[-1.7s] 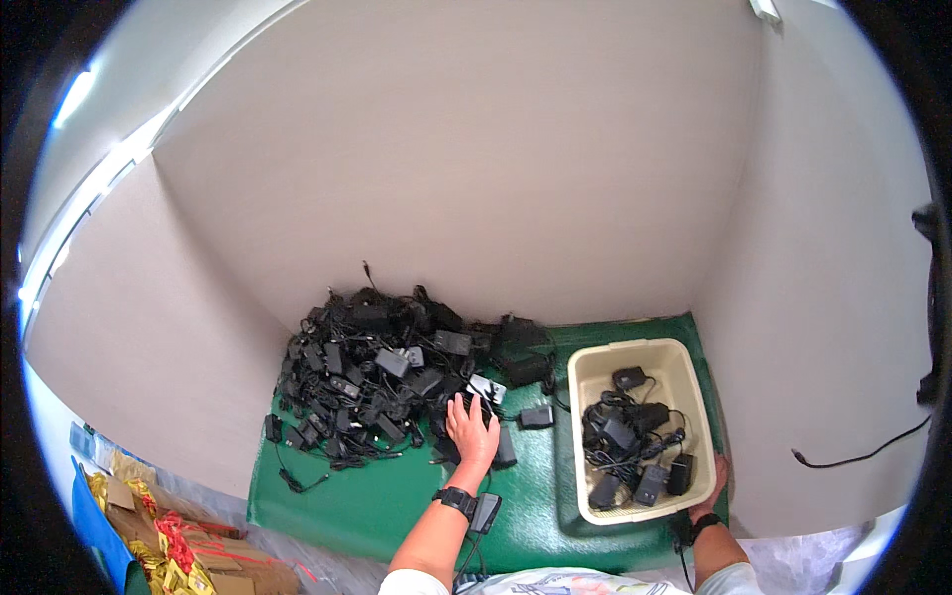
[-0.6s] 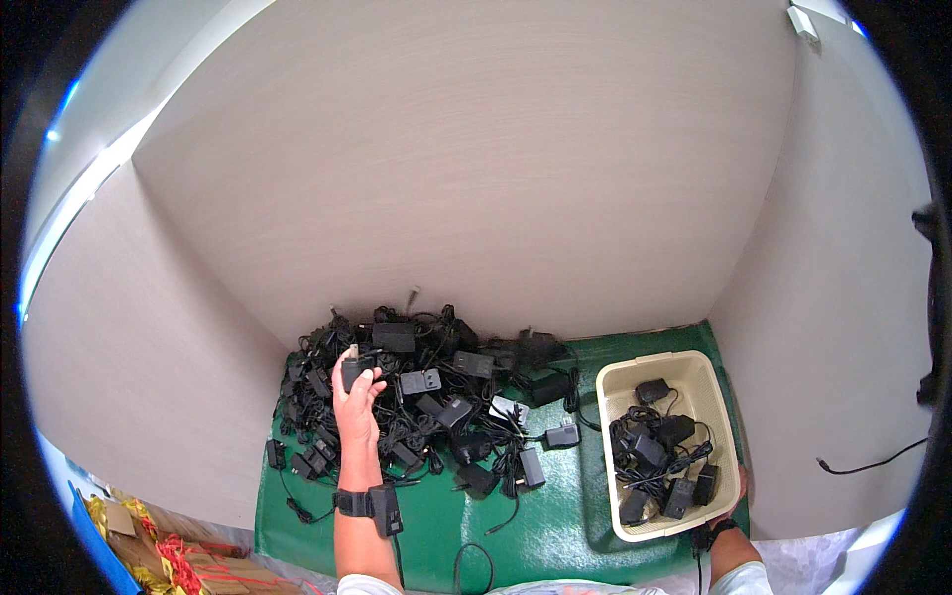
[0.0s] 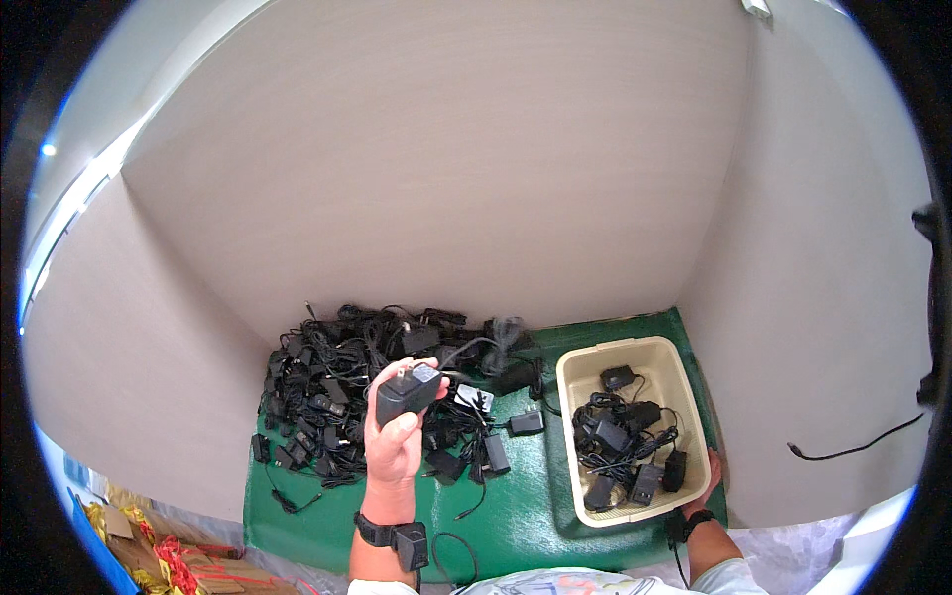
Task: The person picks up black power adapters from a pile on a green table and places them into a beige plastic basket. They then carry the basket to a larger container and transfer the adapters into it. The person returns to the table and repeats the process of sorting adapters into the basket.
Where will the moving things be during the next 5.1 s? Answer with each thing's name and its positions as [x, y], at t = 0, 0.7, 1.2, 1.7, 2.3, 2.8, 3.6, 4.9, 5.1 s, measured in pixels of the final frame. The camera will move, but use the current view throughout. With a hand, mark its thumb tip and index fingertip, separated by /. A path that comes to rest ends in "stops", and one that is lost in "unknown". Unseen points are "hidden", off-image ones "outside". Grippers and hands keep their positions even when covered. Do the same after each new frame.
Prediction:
black power adapter: [408, 393] [608, 419] [619, 427] stops
black power adapter: [421, 339] [421, 339] [421, 339] [421, 339] [429, 340] [408, 319] [620, 388] [632, 399] [632, 399]
left hand: [413, 420]/[405, 361] [598, 442]/[615, 409] [608, 420]/[592, 393] [531, 368]/[527, 350] [431, 355]/[416, 331] [410, 331]/[402, 316] [618, 402]/[606, 380] [511, 464]/[505, 436] [506, 462]/[504, 440]

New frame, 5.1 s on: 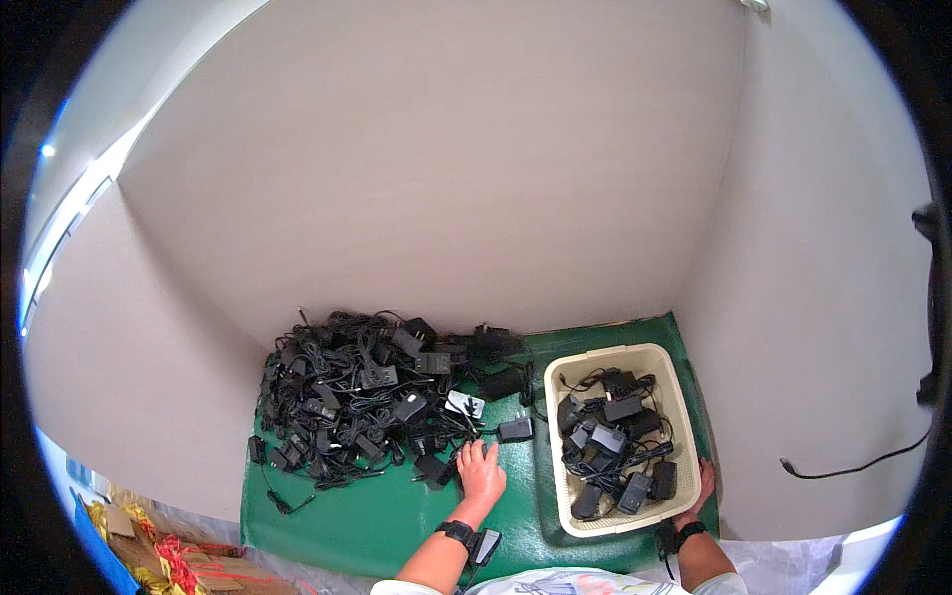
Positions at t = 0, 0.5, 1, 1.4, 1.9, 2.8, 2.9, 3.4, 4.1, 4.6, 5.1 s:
black power adapter: [408, 406] [408, 406] [404, 397] [400, 388] [574, 355] hidden hidden hidden hidden hidden hidden
left hand: [496, 468]/[495, 445] [495, 499]/[498, 481] [426, 415]/[421, 395] [412, 392]/[407, 372] [582, 357]/[581, 332] [496, 451]/[487, 429] [440, 442]/[427, 422] [390, 457]/[384, 437] [385, 453]/[378, 436] [381, 434]/[389, 426] [368, 467]/[371, 461]
right hand: [686, 472]/[699, 461] [686, 473]/[701, 459] [694, 467]/[702, 457] [684, 473]/[695, 462] [692, 469]/[698, 457] [611, 438]/[605, 419] [590, 428]/[582, 411] [393, 431]/[391, 395] [414, 456]/[420, 442] [411, 496]/[403, 483] [377, 466]/[378, 456]

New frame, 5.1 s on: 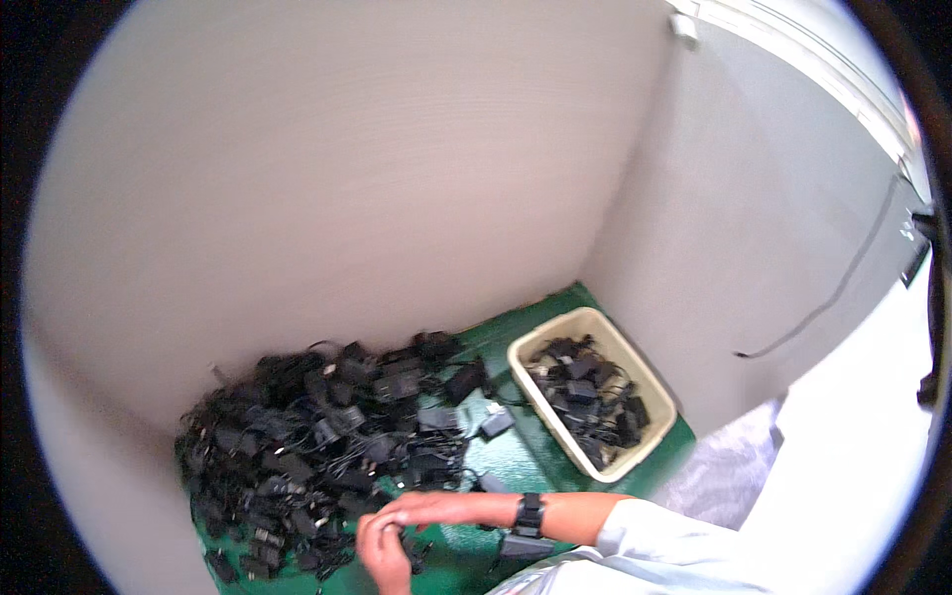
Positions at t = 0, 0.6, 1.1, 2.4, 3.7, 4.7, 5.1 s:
black power adapter: hidden [513, 449] [603, 341] [610, 347] [610, 347] hidden hidden
black power adapter: hidden hidden hidden [327, 425] [417, 477] hidden hidden
left hand: [390, 526]/[391, 517] [519, 480]/[501, 447] [536, 469]/[525, 452] [336, 435]/[317, 412] [432, 497]/[402, 467] [577, 463]/[559, 454] [587, 490]/[565, 464]
right hand: [400, 519]/[382, 511] [531, 441]/[499, 428] [602, 352]/[610, 320] [485, 455]/[473, 443] [449, 482]/[441, 493] [637, 382]/[628, 376] [646, 391]/[640, 375]

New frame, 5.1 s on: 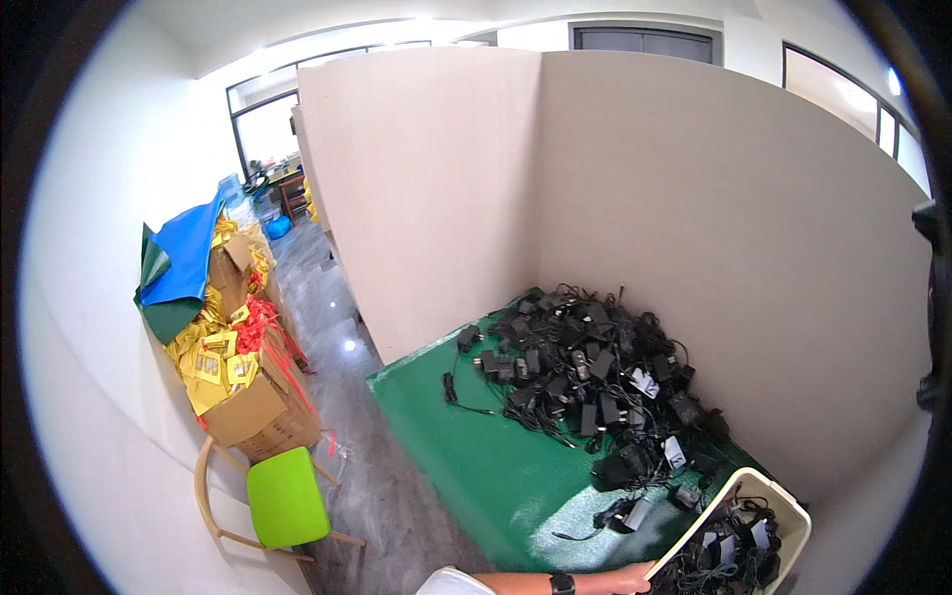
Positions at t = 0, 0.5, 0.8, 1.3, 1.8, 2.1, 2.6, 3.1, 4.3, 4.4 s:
beige plastic basket: [729, 547] [575, 490] [397, 456] [260, 406] [270, 335] [268, 296] [279, 263] [274, 233] [270, 213] [270, 212]
left hand: [646, 587]/[663, 564] [492, 535]/[505, 515] [348, 525]/[353, 501] [259, 456]/[259, 439] [254, 379]/[257, 365] [249, 344]/[251, 335] [255, 300]/[260, 293] [257, 261]/[257, 258] [258, 234]/[258, 234] [259, 233]/[259, 233]
right hand: [745, 593]/[756, 583] [625, 546]/[644, 528] [478, 489]/[475, 464] [307, 416]/[309, 406] [313, 349]/[311, 346] [300, 303]/[300, 303] [307, 269]/[308, 269] [299, 234]/[298, 236] [287, 209]/[286, 209] [287, 209]/[286, 208]

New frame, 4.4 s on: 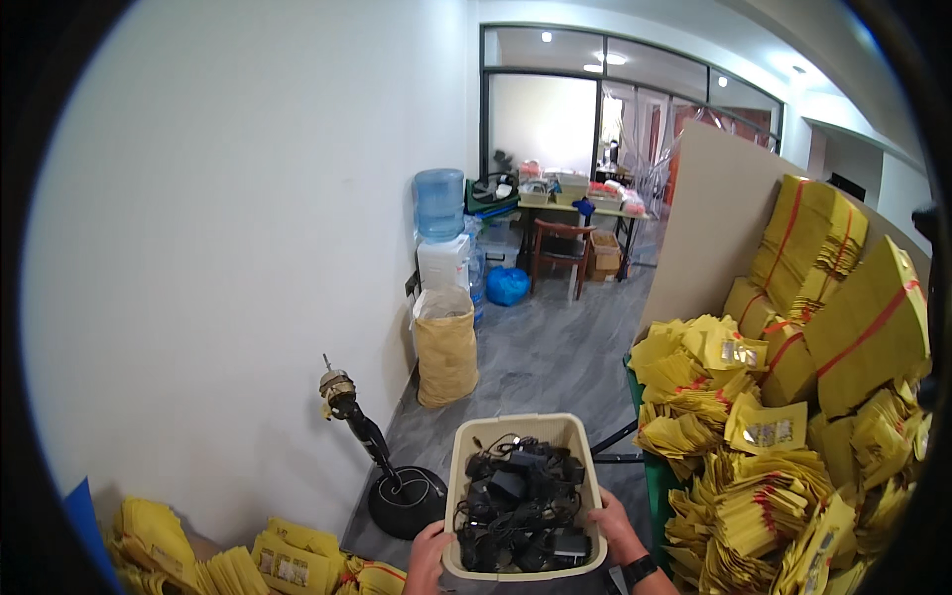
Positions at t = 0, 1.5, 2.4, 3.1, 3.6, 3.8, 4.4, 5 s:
beige plastic basket: [524, 497] [440, 378] [450, 366] [454, 360] [464, 369] [464, 366] [449, 369] [456, 370]
black power adapter: hidden hidden [424, 302] [424, 302] [427, 312] [425, 289] [442, 271] [440, 291]
left hand: [451, 536]/[452, 522] [441, 401]/[437, 402] [467, 374]/[460, 380] [475, 365]/[468, 371] [483, 380]/[479, 386] [481, 378]/[475, 382] [472, 375]/[464, 383] [479, 375]/[473, 382]
right hand: [588, 516]/[582, 488] [453, 339]/[433, 326] [442, 273]/[437, 273] [441, 340]/[416, 332] [442, 348]/[421, 343] [439, 323]/[422, 322] [451, 283]/[447, 290] [440, 299]/[442, 307]

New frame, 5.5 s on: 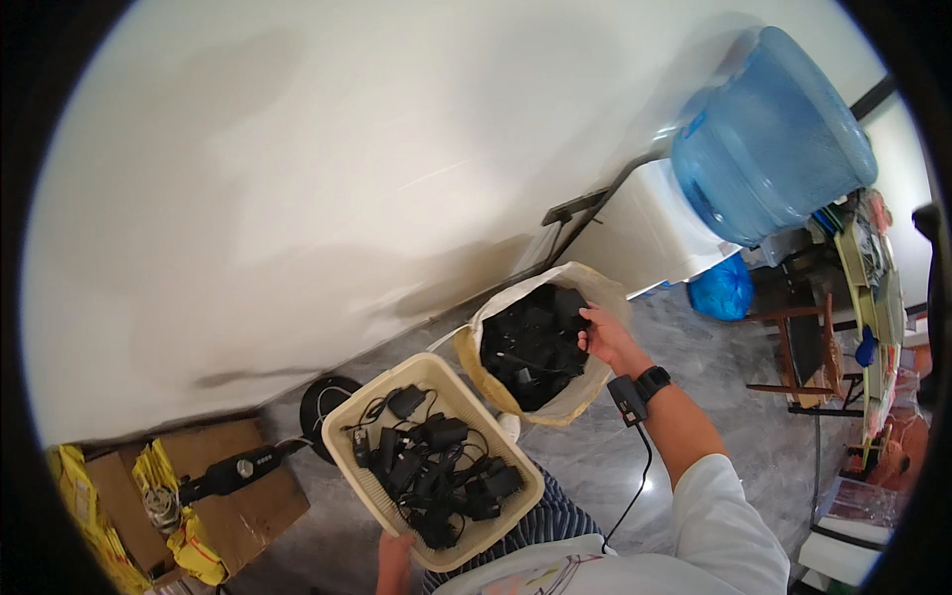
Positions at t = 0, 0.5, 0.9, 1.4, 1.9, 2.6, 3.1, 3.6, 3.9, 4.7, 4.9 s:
beige plastic basket: [431, 461] [439, 460] [442, 465] [438, 460] [438, 461] [442, 461] [450, 467] [455, 469] [433, 466] [429, 465] [440, 468]
black power adapter: [446, 431] [446, 431] [440, 442] [632, 387] [577, 328] hidden hidden hidden hidden hidden hidden
black power adapter: [360, 445] [360, 445] [360, 445] [360, 445] [360, 445] [360, 445] [379, 441] [405, 436] [560, 463] hidden hidden
right hand: [582, 311]/[581, 307] [481, 404]/[467, 374] [455, 457]/[437, 419] [662, 382]/[613, 312] [564, 349]/[580, 297] [406, 464]/[392, 432] [384, 457]/[391, 408] [407, 439]/[409, 413] [577, 444]/[554, 413] [478, 432]/[465, 409] [432, 460]/[413, 436]

